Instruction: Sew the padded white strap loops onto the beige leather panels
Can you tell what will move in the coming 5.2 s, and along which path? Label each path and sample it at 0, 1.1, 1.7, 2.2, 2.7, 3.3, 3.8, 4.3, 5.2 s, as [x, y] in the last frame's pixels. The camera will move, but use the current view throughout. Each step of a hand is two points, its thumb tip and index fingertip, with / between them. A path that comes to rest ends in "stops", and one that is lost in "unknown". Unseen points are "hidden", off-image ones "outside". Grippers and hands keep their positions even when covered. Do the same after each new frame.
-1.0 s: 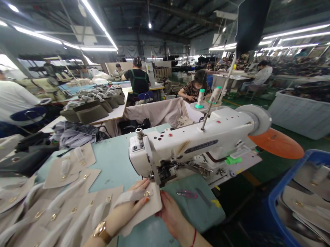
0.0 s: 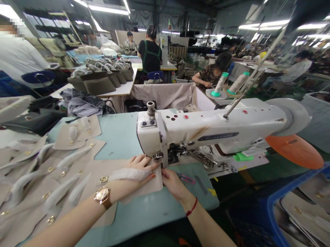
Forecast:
beige leather panel with white strap loop: [129, 180] [129, 179] [130, 177] [130, 173] [130, 173] [129, 174] [129, 170] [133, 166] [133, 168]
left hand: [154, 173]/[159, 165] [152, 172]/[152, 165] [152, 172]/[151, 166] [150, 169]/[150, 166] [149, 169]/[152, 163] [150, 170]/[152, 165] [151, 165]/[152, 165] [148, 160]/[149, 156] [154, 166]/[158, 168]
right hand: [157, 174]/[153, 177] [158, 167]/[157, 177] [158, 167]/[160, 178] [160, 175]/[154, 181] [159, 176]/[154, 181] [160, 175]/[156, 184] [160, 171]/[156, 181] [159, 163]/[155, 173] [156, 160]/[155, 173]

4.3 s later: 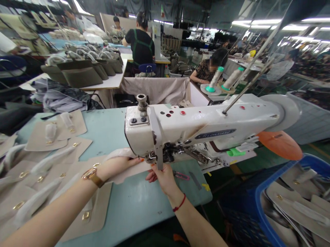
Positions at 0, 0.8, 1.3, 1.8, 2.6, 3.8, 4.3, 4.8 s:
beige leather panel with white strap loop: [124, 167] [124, 169] [124, 169] [123, 169] [124, 169] hidden [130, 186] [122, 199]
left hand: [140, 160]/[142, 155] [147, 166]/[152, 168] [148, 162]/[144, 175] stops
right hand: [152, 163]/[149, 173] [150, 160]/[149, 172] [153, 162]/[151, 172] [152, 160]/[150, 170] [155, 178]/[151, 189] [158, 182]/[156, 194] [148, 163]/[141, 161] [145, 165]/[145, 176]

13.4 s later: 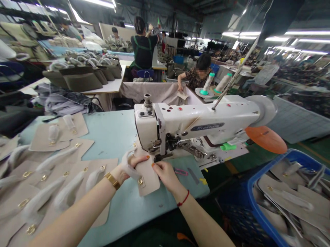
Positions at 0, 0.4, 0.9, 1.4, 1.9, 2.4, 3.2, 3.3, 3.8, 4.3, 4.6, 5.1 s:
beige leather panel with white strap loop: [143, 167] [143, 167] [144, 165] [143, 165] [144, 164] [147, 167] [148, 164] [148, 164] [147, 162] [144, 156] [141, 159] [141, 159]
left hand: [150, 157]/[151, 155] [149, 155]/[152, 152] [150, 154]/[151, 150] [150, 153]/[151, 150] [149, 154]/[150, 150] [152, 160]/[147, 154] [152, 157]/[149, 152] [152, 156]/[149, 151] [151, 152]/[151, 144] [148, 149]/[147, 143] [139, 154]/[141, 151] [150, 168]/[152, 174]
right hand: [153, 165]/[155, 173] [152, 163]/[153, 172] [152, 161]/[153, 170] [152, 161]/[151, 170] [153, 164]/[150, 169] [161, 158]/[163, 166] [159, 158]/[162, 166] [159, 158]/[160, 165] [156, 159]/[155, 165] [153, 160]/[153, 167] [153, 163]/[154, 170] [154, 167]/[153, 177]

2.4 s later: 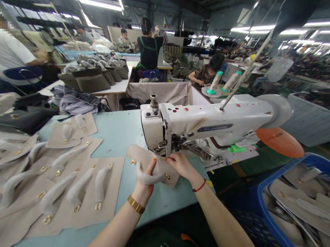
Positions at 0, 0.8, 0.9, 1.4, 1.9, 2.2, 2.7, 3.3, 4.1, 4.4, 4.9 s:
beige leather panel with white strap loop: [153, 166] [153, 164] [153, 163] [152, 161] [150, 155] [147, 159] [146, 158] [146, 159] [143, 154] [142, 153] [140, 153]
left hand: [157, 159]/[152, 154] [158, 157]/[154, 151] [158, 156]/[154, 150] [156, 152]/[156, 144] [154, 148]/[153, 142] [145, 153]/[146, 150] [156, 168]/[157, 174] [156, 170]/[157, 173] [155, 159]/[154, 162] [155, 157]/[152, 164] [154, 156]/[154, 160]
right hand: [166, 158]/[169, 166] [165, 158]/[167, 166] [164, 158]/[165, 165] [161, 159]/[160, 165] [159, 160]/[158, 167] [158, 163]/[159, 170] [159, 166]/[158, 176] [159, 167]/[159, 178] [159, 172]/[156, 178] [159, 184]/[157, 187] [160, 184]/[158, 187]

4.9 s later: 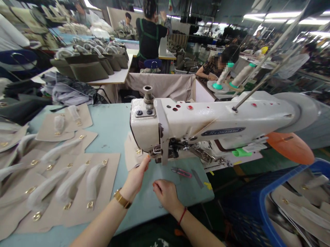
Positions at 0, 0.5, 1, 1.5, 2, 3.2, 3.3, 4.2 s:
beige leather panel with white strap loop: [136, 152] [135, 157] [132, 156] [124, 172] [123, 172] [128, 157] [128, 158] hidden
left hand: [150, 157]/[150, 161] [139, 172]/[140, 166] [139, 165]/[145, 155] [146, 171]/[148, 157] [148, 168]/[147, 156] [150, 149]/[142, 145] unknown
right hand: [156, 185]/[153, 188] [158, 165]/[153, 169] [147, 158]/[145, 168] [153, 159]/[154, 169] [155, 163]/[155, 173] [154, 154]/[150, 165] [154, 154]/[150, 165] [155, 164]/[150, 172]

